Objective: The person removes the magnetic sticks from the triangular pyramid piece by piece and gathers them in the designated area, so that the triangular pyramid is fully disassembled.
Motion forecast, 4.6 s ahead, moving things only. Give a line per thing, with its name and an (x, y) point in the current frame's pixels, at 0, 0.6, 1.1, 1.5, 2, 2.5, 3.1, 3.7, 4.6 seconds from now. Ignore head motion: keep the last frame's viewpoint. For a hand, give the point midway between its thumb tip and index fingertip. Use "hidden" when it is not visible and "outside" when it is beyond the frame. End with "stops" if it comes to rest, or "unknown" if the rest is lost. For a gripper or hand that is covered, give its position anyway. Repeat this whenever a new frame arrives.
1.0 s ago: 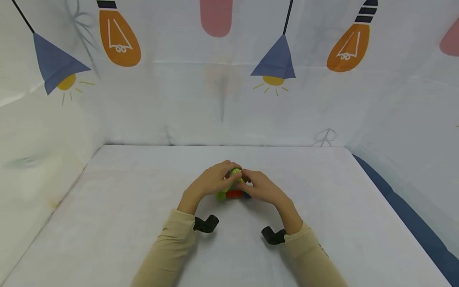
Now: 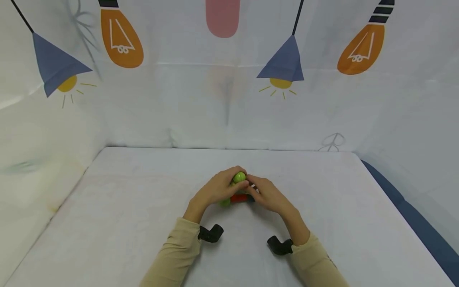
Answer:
green magnetic ball: (240, 178) (223, 172) (213, 179) (214, 186) (231, 195) (234, 198) (229, 201) (218, 186) (218, 169)
green magnetic ball: (225, 202) (229, 200) (235, 200) (236, 203) (257, 212) (260, 214) (256, 213) (253, 213) (251, 213)
dark blue magnetic ball: hidden (236, 175) (237, 174) (238, 177) hidden hidden hidden (254, 185) (251, 185)
dark blue magnetic ball: (252, 199) (254, 195) (259, 190) (260, 192) (272, 194) (284, 197) (282, 198) (279, 199) hidden
lime green magnetic stick: hidden (226, 188) (225, 190) (224, 195) (244, 203) (247, 205) (242, 207) (239, 208) (236, 208)
lime green magnetic stick: hidden (250, 181) (269, 180) (271, 193) (297, 200) (296, 199) (296, 204) (293, 201) hidden
lime green magnetic stick: hidden (243, 183) (248, 182) (249, 185) hidden hidden hidden (264, 190) hidden
light blue magnetic stick: hidden hidden (226, 178) (226, 182) (244, 191) (246, 191) (239, 186) stops
light blue magnetic stick: hidden (233, 186) (236, 186) (237, 189) (254, 202) (254, 201) hidden hidden (250, 202)
red magnetic stick: (240, 199) (242, 196) (248, 194) (249, 197) hidden hidden hidden hidden hidden
left hand: (248, 182) (232, 174) (221, 181) (219, 189) (236, 199) (237, 203) (233, 205) (223, 188) (222, 170)
right hand: (243, 189) (247, 185) (268, 180) (275, 193) (247, 191) (246, 194) (241, 197) (238, 213) (246, 212)

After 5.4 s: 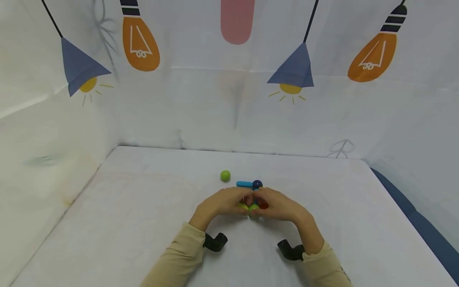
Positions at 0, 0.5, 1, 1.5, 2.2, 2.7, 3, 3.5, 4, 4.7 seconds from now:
green magnetic ball: (255, 210) (254, 211) (255, 213) (255, 213) (255, 213) (256, 215) (256, 215) (259, 218) (261, 223) (261, 224)
dark blue magnetic ball: (257, 185) (257, 186) (257, 187) (257, 187) (257, 186) (257, 187) (257, 188) (255, 190) (254, 194) (255, 194)
lime green magnetic stick: (245, 207) (243, 209) (226, 202) (210, 188) stops
light blue magnetic stick: (245, 184) (244, 184) (244, 187) (243, 188) (243, 188) (244, 188) (244, 189) (243, 194) (243, 196) (213, 193)
red magnetic stick: (263, 205) (264, 206) (264, 207) (264, 208) (264, 208) (265, 210) (265, 211) (266, 212) (269, 216) (270, 216)
left hand: (249, 212) (248, 215) (229, 206) (214, 193) (215, 191) (236, 190) (245, 193) (247, 197) (245, 200) (214, 197)
right hand: (255, 212) (253, 213) (254, 215) (255, 216) (253, 213) (251, 207) (252, 208) (254, 200) (257, 194) (259, 195)

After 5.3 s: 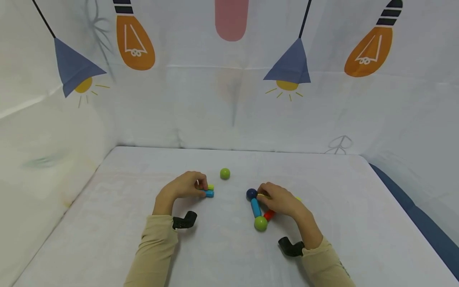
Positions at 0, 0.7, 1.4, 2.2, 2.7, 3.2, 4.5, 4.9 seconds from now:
green magnetic ball: (260, 223) (260, 226) (265, 227) (262, 225) (259, 223) (259, 222) (254, 209) (255, 204)
dark blue magnetic ball: (252, 195) (248, 196) (244, 202) (242, 199) (235, 183) (210, 171) (215, 173) (215, 173)
lime green magnetic stick: (263, 196) (259, 198) (260, 195) hidden hidden (259, 192) (265, 188) (268, 186)
light blue magnetic stick: (256, 208) (253, 210) (254, 214) (250, 210) (246, 208) (246, 207) (243, 201) (242, 202)
red magnetic stick: (269, 215) (267, 216) (270, 216) hidden hidden hidden (262, 204) (264, 202)
left hand: (204, 196) (240, 195) (247, 205) (246, 202) (238, 185) (213, 171) (245, 200) (242, 206)
right hand: (259, 199) (255, 201) (257, 200) (250, 213) (245, 211) (246, 213) (248, 208) (251, 206)

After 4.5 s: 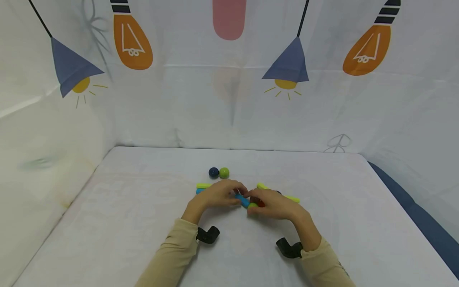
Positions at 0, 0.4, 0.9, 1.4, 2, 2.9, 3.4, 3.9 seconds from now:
green magnetic ball: (253, 208) (254, 204) (255, 202) (255, 202) (256, 202) (251, 205) (245, 204) (242, 200)
lime green magnetic stick: (292, 199) (296, 200) (295, 198) (297, 200) (302, 200) hidden hidden hidden
light blue magnetic stick: (242, 200) (241, 201) (235, 199) (214, 194) (209, 197) (202, 198) stops
left hand: (244, 200) (242, 205) (235, 205) (213, 198) (205, 199) (221, 195) (249, 209) (244, 203)
right hand: (247, 208) (250, 205) (252, 206) (252, 205) (254, 204) (259, 205) (252, 205) (252, 207)

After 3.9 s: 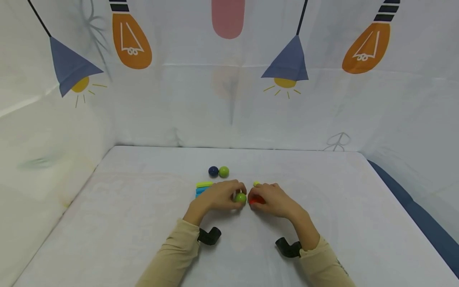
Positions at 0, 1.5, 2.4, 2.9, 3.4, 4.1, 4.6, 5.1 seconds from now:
green magnetic ball: (241, 199) (202, 172) stops
lime green magnetic stick: hidden hidden (261, 188) (257, 190) (248, 196) (245, 194) stops
lime green magnetic stick: (257, 184) (251, 189) (242, 199) (241, 204) (244, 206) (234, 203) (210, 198) (208, 200)
red magnetic stick: (257, 201) (251, 205) (256, 213) (263, 214) (270, 215) hidden hidden hidden
left hand: (244, 202) (204, 170) (245, 203) (244, 211) (247, 212) (237, 207) (210, 201) (208, 203)
right hand: (252, 206) (252, 210) (254, 217) (259, 211) (255, 206) stops

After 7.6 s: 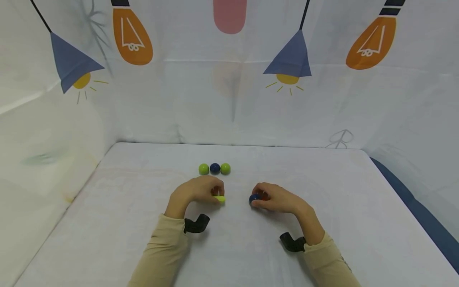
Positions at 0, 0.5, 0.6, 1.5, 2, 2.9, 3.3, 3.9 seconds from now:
dark blue magnetic ball: (254, 199) (256, 203) (256, 203) (254, 201) (251, 203) (229, 183) (200, 167) (194, 169)
lime green magnetic stick: (219, 199) (210, 200) (210, 200) (206, 203) stops
red magnetic stick: hidden (267, 203) (267, 203) (264, 201) (261, 202) (258, 206) (262, 211) (262, 211)
left hand: (220, 203) (210, 206) (209, 206) (247, 201) (255, 207) (230, 187) (201, 168) (193, 170)
right hand: (254, 203) (260, 207) (262, 207) (261, 208) (259, 210) stops

